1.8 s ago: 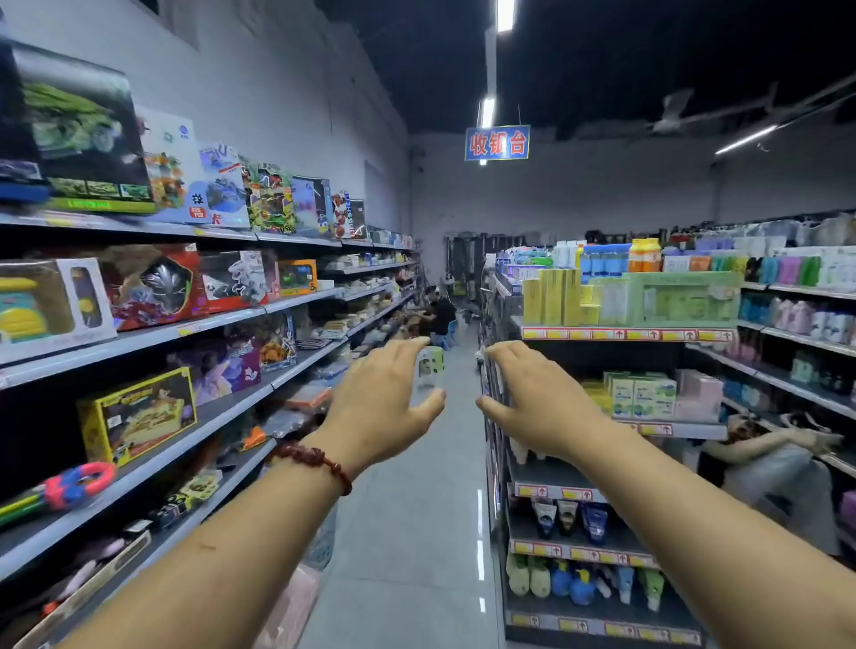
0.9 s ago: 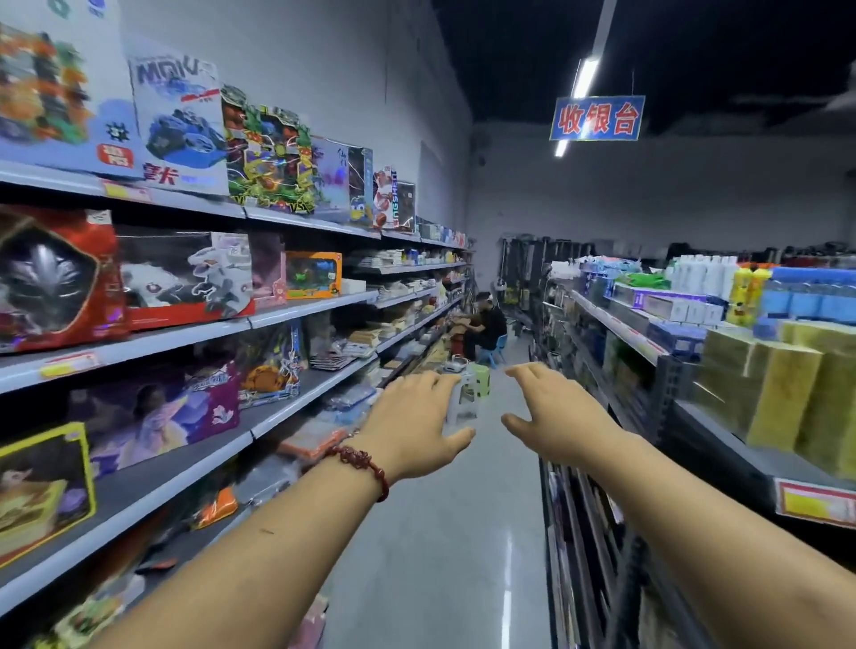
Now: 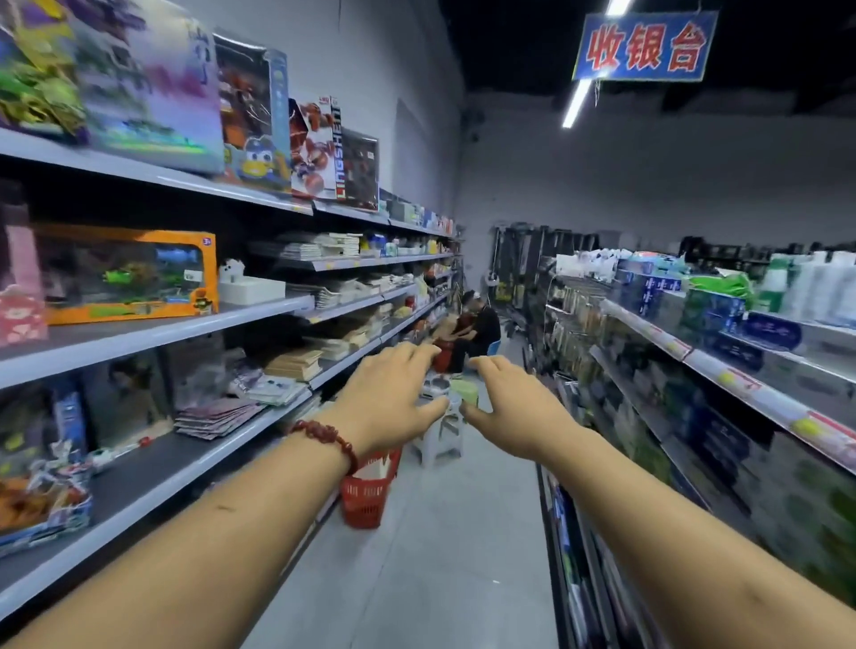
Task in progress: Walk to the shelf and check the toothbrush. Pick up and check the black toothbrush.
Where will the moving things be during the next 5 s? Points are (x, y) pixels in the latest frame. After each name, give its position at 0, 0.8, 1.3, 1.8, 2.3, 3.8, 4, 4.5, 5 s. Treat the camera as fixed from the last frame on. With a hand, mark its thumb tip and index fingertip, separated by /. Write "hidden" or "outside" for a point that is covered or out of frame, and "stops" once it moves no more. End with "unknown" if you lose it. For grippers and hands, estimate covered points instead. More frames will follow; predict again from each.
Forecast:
left hand: (452, 394)/(440, 346) (475, 331)/(474, 320) (477, 315)/(476, 309) (496, 309)/(497, 304) (509, 308)/(509, 305) (533, 319)/(539, 320) (531, 322)/(537, 323) (530, 327)/(536, 329) (532, 344)/(538, 345)
right hand: (460, 401)/(468, 358) (490, 340)/(495, 327) (487, 320)/(490, 311) (501, 312)/(505, 306) (517, 312)/(520, 309) (538, 322)/(544, 323) (536, 322)/(544, 323) (533, 329)/(538, 331) (533, 344)/(539, 346)

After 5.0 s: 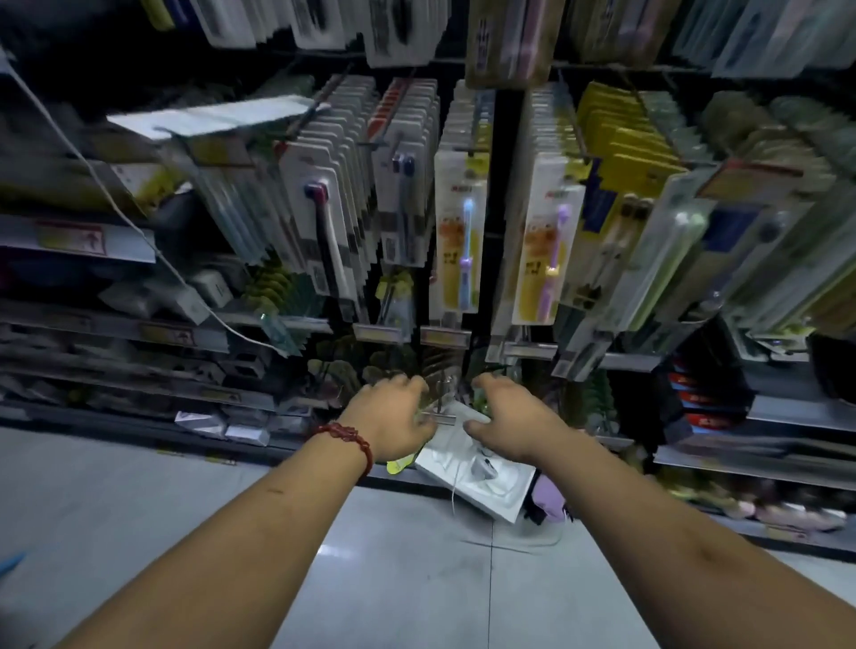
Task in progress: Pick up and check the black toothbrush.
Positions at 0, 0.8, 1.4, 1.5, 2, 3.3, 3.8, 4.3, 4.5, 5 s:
blue toothbrush twin pack on white card: hidden (445, 323) (445, 323) (445, 323) (450, 320) (459, 390) (496, 386) hidden hidden hidden
black toothbrush twin pack on white card: hidden (510, 328) (510, 328) (510, 328) (509, 329) (480, 387) (512, 392) (521, 377) (519, 378) (515, 380)
black toothbrush twin pack on white card: hidden (588, 348) (588, 348) (588, 348) (588, 348) (588, 348) (588, 348) (588, 346) (588, 345) (569, 360)
left hand: (433, 421)/(423, 387) (454, 469)/(437, 427) (451, 368)/(425, 343) (452, 357)/(424, 333) (463, 336)/(436, 326) (457, 385)/(458, 382) (520, 418)/(510, 393) (534, 397)/(519, 370) (533, 399)/(516, 367) (525, 400)/(516, 379)
right hand: (464, 421)/(476, 387) (487, 464)/(508, 427) (500, 377)/(521, 361) (501, 367)/(522, 353) (503, 347)/(517, 340) (497, 384)/(493, 386) (530, 396)/(524, 394) (567, 355)/(608, 356) (562, 346)/(606, 350) (548, 363)/(591, 357)

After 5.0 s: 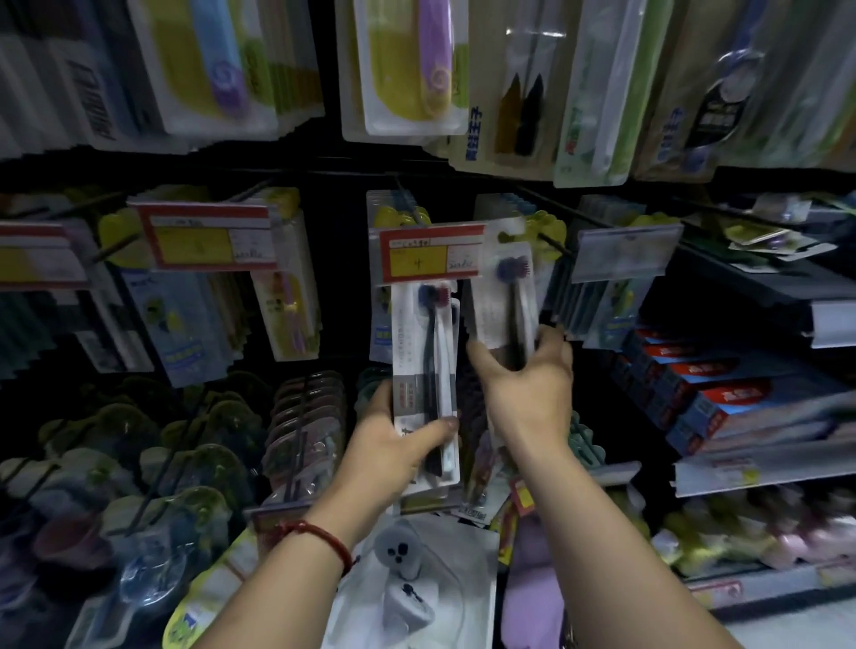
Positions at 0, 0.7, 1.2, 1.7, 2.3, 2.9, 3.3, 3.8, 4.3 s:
blue toothbrush twin pack on white card: hidden (303, 396) (59, 434) outside outside outside outside hidden hidden
black toothbrush twin pack on white card: (425, 385) (326, 405) (91, 449) outside outside outside outside hidden hidden
black toothbrush twin pack on white card: (508, 328) (375, 443) (149, 488) outside outside outside outside hidden hidden
black toothbrush twin pack on white card: (107, 314) (107, 314) (107, 314) (107, 314) (98, 293) (51, 343) (41, 433) outside outside
left hand: (451, 420)/(428, 386) (372, 423)/(377, 405) (210, 504)/(199, 454) (50, 503)/(30, 459) (59, 469)/(53, 445) (25, 493)/outside outside outside unknown
right hand: (476, 340)/(539, 324) (362, 414)/(379, 429) (190, 432)/(172, 460) (143, 428)/(117, 434) (126, 342)/(136, 344) (105, 377)/(91, 382) (140, 458)/(127, 475) (31, 513)/(3, 553) outside

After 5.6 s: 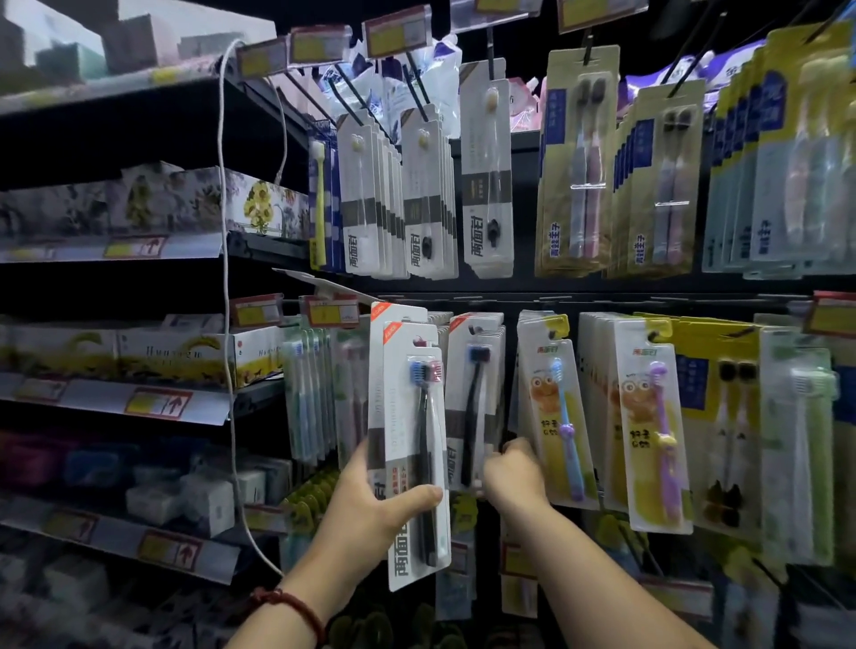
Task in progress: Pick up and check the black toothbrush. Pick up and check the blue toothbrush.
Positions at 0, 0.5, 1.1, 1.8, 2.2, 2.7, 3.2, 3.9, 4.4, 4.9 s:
blue toothbrush twin pack on white card: (379, 408) (382, 413) (358, 414) (378, 428) (399, 430) (388, 432) (445, 413) (471, 417) stops
black toothbrush twin pack on white card: (391, 428) (403, 429) (387, 427) (401, 426) (430, 428) (477, 419) (487, 411) hidden hidden hidden
black toothbrush twin pack on white card: (419, 462) (434, 452) (466, 421) (476, 396) (476, 396) hidden hidden hidden hidden hidden
black toothbrush twin pack on white card: (472, 408) (481, 391) hidden hidden hidden hidden hidden hidden hidden hidden
left hand: (440, 491)/(410, 436) (449, 488)/(410, 439) (418, 463)/(387, 435) (442, 470)/(401, 443) (470, 483)/(424, 445) (375, 453)/(395, 459) (433, 429)/(445, 430) (453, 434)/(442, 453) (445, 502)/(408, 460) outside/(418, 587)
right hand: (490, 459)/(502, 452) (430, 457)/(433, 463) (468, 422)/(474, 429) (445, 417)/(437, 460) (444, 444)/(440, 443) (492, 430)/(486, 422) (485, 428)/(491, 411) (496, 453)/(492, 452) (470, 480)/(477, 441) outside/(468, 586)

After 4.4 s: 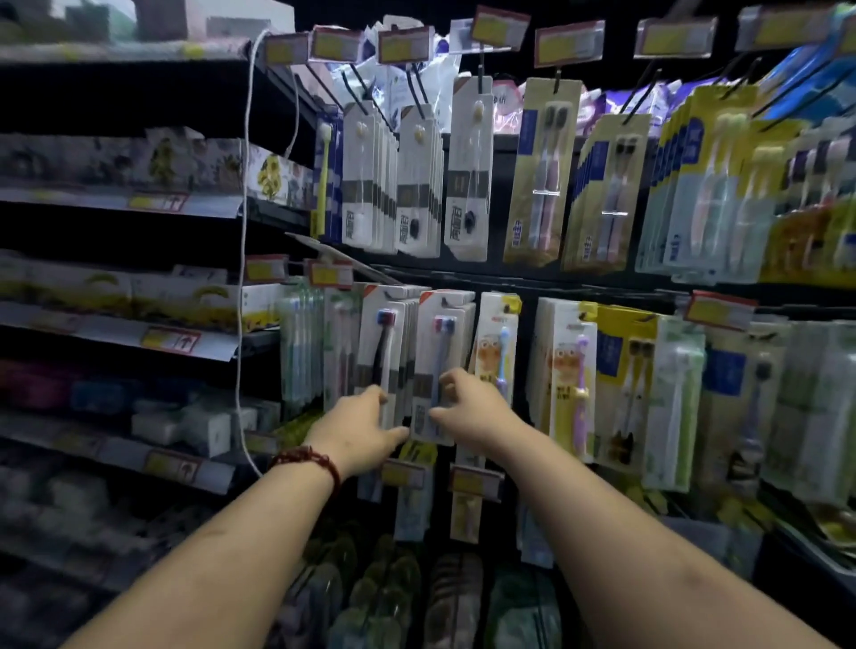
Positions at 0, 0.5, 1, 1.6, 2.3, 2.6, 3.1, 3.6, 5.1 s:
blue children's toothbrush packs with yellow tops: (413, 498) (413, 498) (413, 498) (413, 498) (405, 499) (400, 511) (400, 523) (388, 537) (514, 507)
left hand: (411, 424)/(385, 395) (413, 534)/(385, 482) (389, 535)/(373, 516) (385, 479)/(392, 472) (396, 501)/(399, 497) (390, 518)/(388, 517) (390, 527)/(401, 529) (375, 539)/(388, 543) (532, 532)/(516, 513)
right hand: (431, 408)/(440, 383) (402, 533)/(422, 483) (425, 546)/(435, 536) (437, 487)/(445, 479) (403, 515)/(421, 501) (400, 529)/(415, 513) (399, 540)/(415, 524) (403, 556)/(402, 536) (526, 538)/(519, 525)

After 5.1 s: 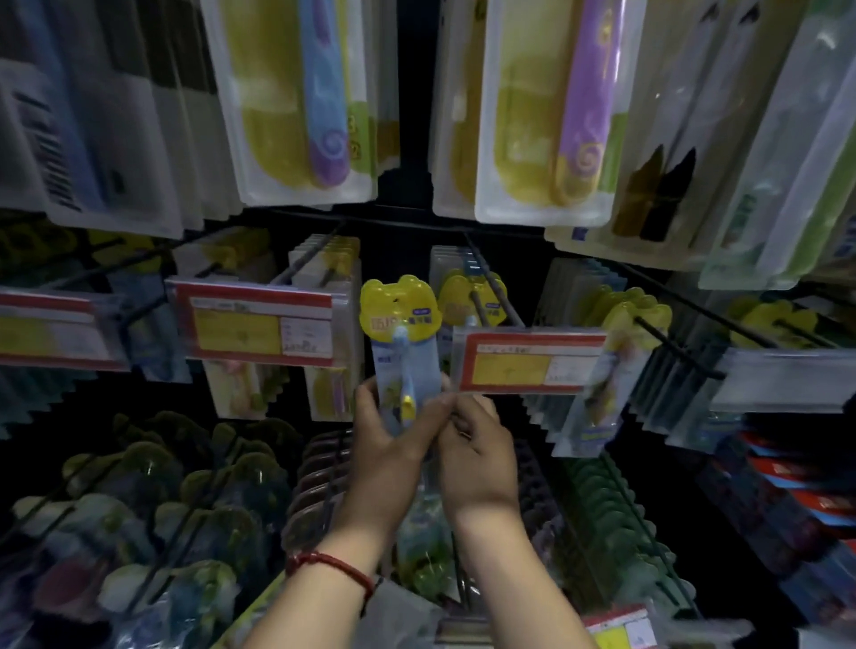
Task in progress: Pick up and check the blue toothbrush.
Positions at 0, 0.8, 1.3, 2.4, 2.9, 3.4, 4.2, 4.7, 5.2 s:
blue children's toothbrush packs with yellow tops: (404, 368) (416, 375) (430, 410) (396, 545) (379, 539) (395, 588) (476, 531) (507, 485) (506, 484)
blue children's toothbrush pack with yellow top: (471, 335) (473, 358) (476, 388) (487, 486) (514, 558) (472, 576) (531, 543) (549, 505) (543, 509)
left hand: (443, 403)/(416, 374) (466, 406)/(456, 376) (485, 445)/(470, 404) (470, 563)/(469, 519) (440, 538)/(435, 527) (459, 601)/(484, 582) (533, 517)/(517, 501) (553, 480)/(542, 448) (556, 492)/(539, 453)
right hand: (432, 411)/(418, 394) (469, 379)/(470, 352) (473, 411)/(490, 382) (494, 510)/(486, 483) (538, 566)/(513, 528) (469, 580)/(463, 566) (567, 472)/(573, 466) (557, 372)/(640, 352) (566, 375)/(620, 360)

